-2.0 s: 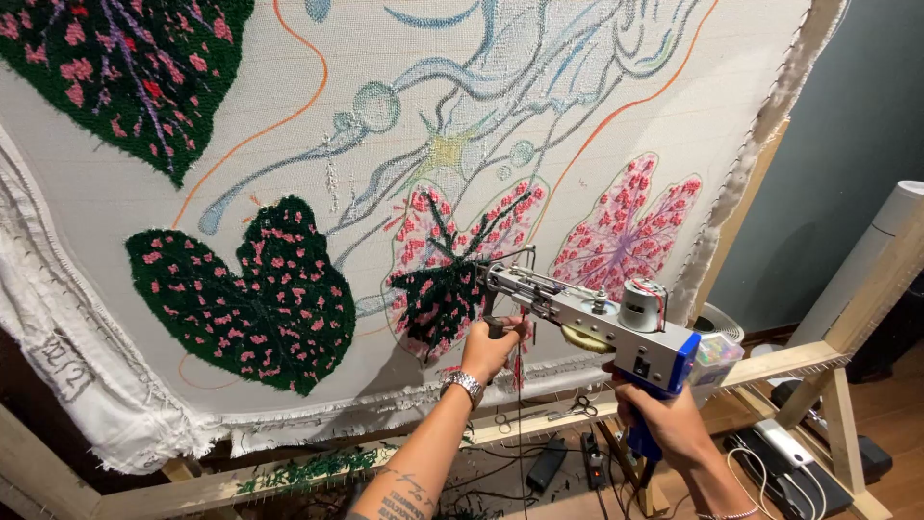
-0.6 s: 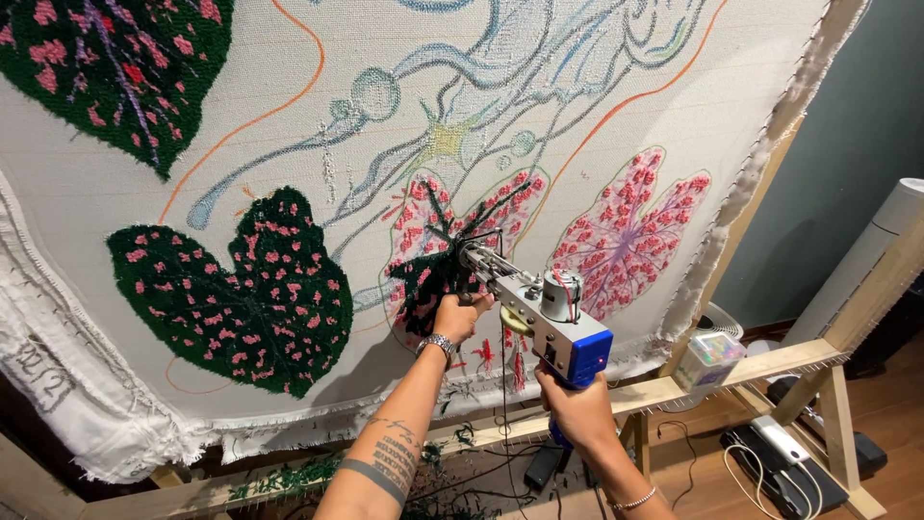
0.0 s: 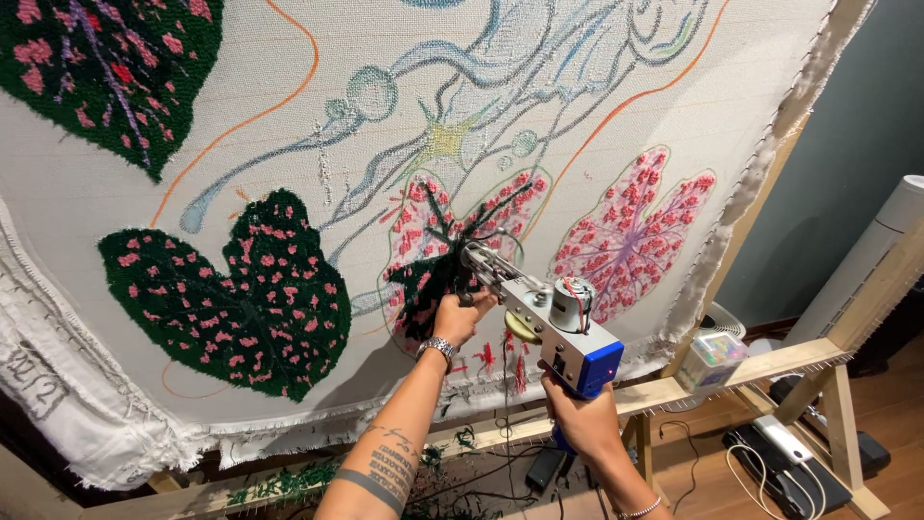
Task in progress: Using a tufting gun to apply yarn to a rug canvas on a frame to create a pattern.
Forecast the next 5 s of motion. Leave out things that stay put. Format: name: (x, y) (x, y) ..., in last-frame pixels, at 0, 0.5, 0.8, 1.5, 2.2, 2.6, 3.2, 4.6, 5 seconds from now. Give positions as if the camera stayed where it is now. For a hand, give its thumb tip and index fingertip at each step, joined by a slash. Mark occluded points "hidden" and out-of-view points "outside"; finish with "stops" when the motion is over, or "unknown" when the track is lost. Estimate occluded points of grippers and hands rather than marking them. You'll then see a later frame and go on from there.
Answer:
silver and blue tufting gun: (554, 325) (590, 326) (619, 329) (617, 332) (584, 324) (571, 320) (597, 314) (650, 318) (646, 316)
left hand: (494, 299)/(491, 296) (496, 315)/(503, 294) (533, 319)/(542, 319) (537, 337)/(532, 346) (515, 317)/(514, 324) (508, 303)/(507, 308) (524, 307)/(518, 297) (555, 332)/(564, 327) (542, 327)/(559, 322)
right hand: (546, 381)/(548, 376) (587, 383)/(582, 367) (626, 395)/(618, 381) (623, 397)/(612, 381) (584, 377)/(577, 362) (566, 369)/(560, 365) (597, 370)/(588, 356) (672, 385)/(654, 377) (665, 380)/(639, 361)

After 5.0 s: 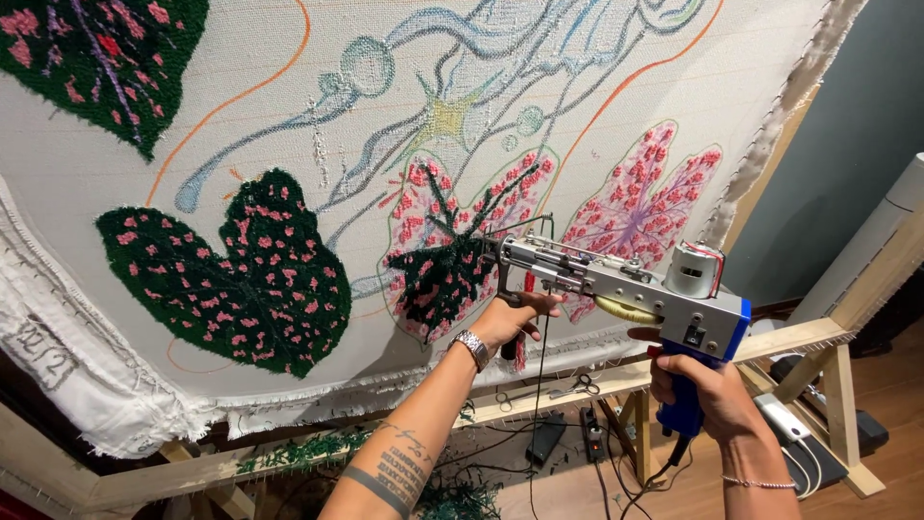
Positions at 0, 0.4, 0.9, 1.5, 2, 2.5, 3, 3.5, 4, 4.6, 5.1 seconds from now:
silver and blue tufting gun: (644, 296) (629, 296) (615, 286) (587, 280) (591, 273) (638, 286) (643, 291) (622, 287) (602, 282) (592, 273) (628, 288)
left hand: (540, 307)/(557, 302) (542, 306)/(548, 312) (535, 299)/(539, 305) (523, 277)/(524, 283) (524, 274)/(525, 272) (554, 297)/(555, 297) (558, 312)/(552, 313) (547, 310)/(544, 311) (532, 294)/(534, 294) (528, 278)/(529, 273) (549, 292)/(552, 287)
right hand: (660, 360)/(636, 341) (645, 355)/(626, 342) (629, 345)/(612, 329) (594, 332)/(584, 325) (598, 325)/(588, 318) (658, 347)/(640, 332) (661, 353)/(641, 336) (639, 347)/(622, 332) (615, 338)/(603, 323) (603, 329)/(596, 321) (647, 348)/(629, 330)

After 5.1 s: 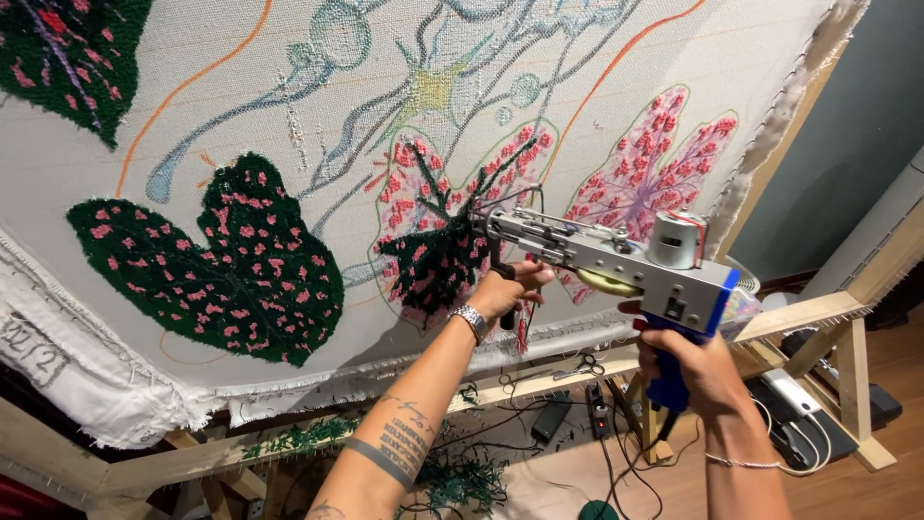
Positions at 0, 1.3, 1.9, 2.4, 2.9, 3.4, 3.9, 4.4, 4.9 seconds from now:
silver and blue tufting gun: (628, 270) (659, 283) (626, 281) (624, 277) (611, 270) (582, 265) (588, 255) (640, 277) (657, 278)
left hand: (545, 275)/(549, 269) (492, 276)/(499, 283) (523, 292)/(533, 280) (540, 290)/(538, 290) (535, 286)/(535, 283) (525, 268)/(517, 266) (526, 258)/(514, 236) (553, 280)/(555, 276) (564, 277)/(565, 274)
right hand: (648, 336)/(629, 316) (679, 351)/(663, 334) (646, 345)/(632, 324) (641, 341)/(625, 319) (625, 331)/(611, 312) (592, 324)/(585, 309) (597, 316)/(590, 308) (656, 342)/(641, 322) (673, 346)/(648, 320)

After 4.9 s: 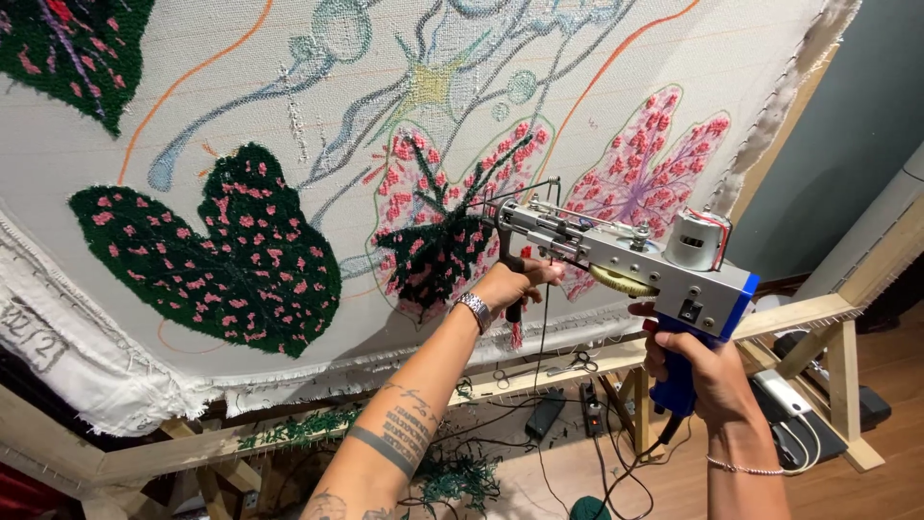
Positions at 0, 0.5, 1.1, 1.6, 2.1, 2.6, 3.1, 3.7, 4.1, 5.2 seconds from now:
silver and blue tufting gun: (647, 273) (639, 274) (622, 273) (619, 273) (602, 262) (577, 254) (585, 247) (652, 275) (664, 278) (671, 270)
left hand: (557, 271)/(558, 269) (551, 279)/(553, 279) (539, 298)/(533, 301) (517, 298)/(512, 301) (534, 290)/(528, 288) (525, 266)/(521, 259) (527, 255)/(522, 248) (562, 276)/(558, 288) (560, 295)/(552, 297) (548, 285)/(571, 278)
right hand: (660, 338)/(637, 313) (654, 335)/(645, 324) (637, 334)/(619, 316) (637, 334)/(624, 318) (616, 320)/(605, 307) (586, 310)/(581, 306) (592, 302)/(582, 295) (669, 340)/(647, 321) (682, 342)/(668, 330) (693, 338)/(676, 329)

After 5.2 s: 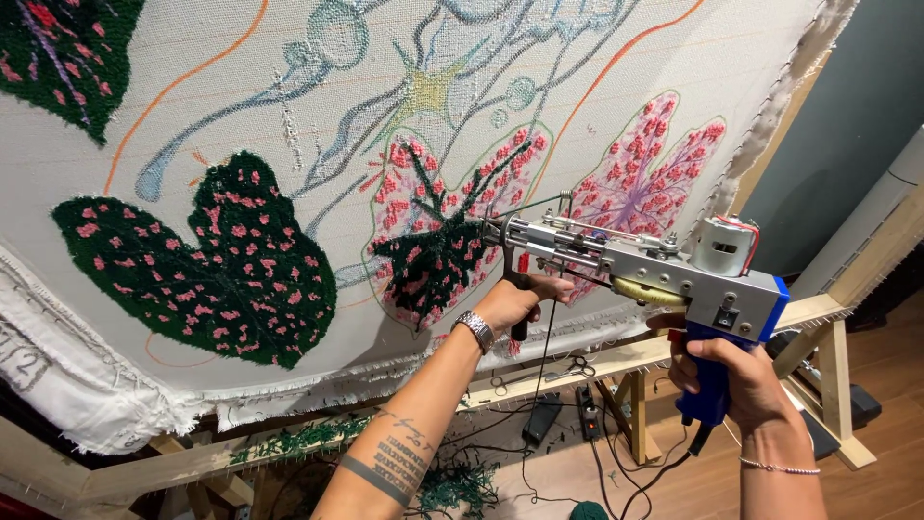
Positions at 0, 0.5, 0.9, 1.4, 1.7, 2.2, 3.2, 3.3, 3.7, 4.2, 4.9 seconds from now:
silver and blue tufting gun: (671, 277) (630, 269) (644, 274) (646, 273) (640, 274) (628, 269) (627, 275) (626, 275) (597, 266) (591, 261) (594, 247)
left hand: (546, 293)/(570, 286) (534, 289)/(547, 296) (542, 291)/(553, 292) (547, 291)/(552, 296) (540, 291)/(554, 294) (546, 295)/(538, 303) (545, 289)/(546, 288) (545, 286)/(545, 286) (529, 268)/(524, 275) (523, 260)/(514, 268) (523, 248)/(521, 245)
right hand: (696, 347)/(677, 338) (652, 331)/(646, 335) (669, 339)/(646, 334) (671, 339)/(648, 330) (665, 341)/(644, 337) (652, 334)/(629, 330) (645, 339)/(633, 335) (645, 337)/(640, 337) (608, 325)/(590, 312) (603, 317)/(589, 315) (604, 303)/(587, 295)

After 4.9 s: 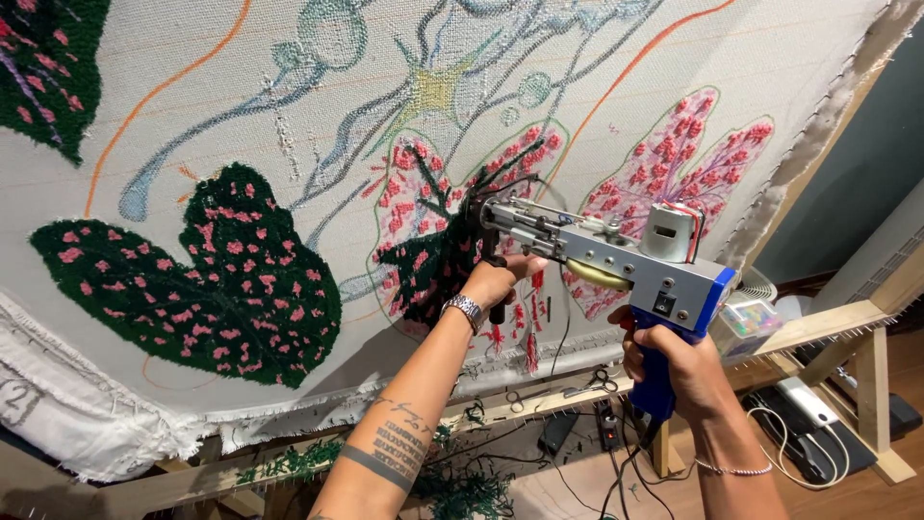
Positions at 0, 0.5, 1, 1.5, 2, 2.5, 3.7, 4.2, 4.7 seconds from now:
silver and blue tufting gun: (625, 267) (691, 295) (715, 305) (702, 316) (678, 307) (678, 307) (609, 281) (613, 280) (643, 289)
left hand: (544, 266)/(540, 260) (574, 294)/(584, 294) (559, 301)/(560, 299) (494, 269)/(506, 273) (557, 323)/(569, 307) (578, 314)/(551, 313) (540, 277)/(529, 270) (532, 277)/(532, 264) (552, 282)/(547, 271)
right hand: (640, 335)/(620, 324) (725, 372)/(702, 356) (747, 388)/(718, 362) (735, 394)/(720, 385) (710, 387)/(690, 378) (711, 383)/(680, 364) (623, 354)/(606, 338) (623, 354)/(606, 341) (666, 364)/(650, 350)

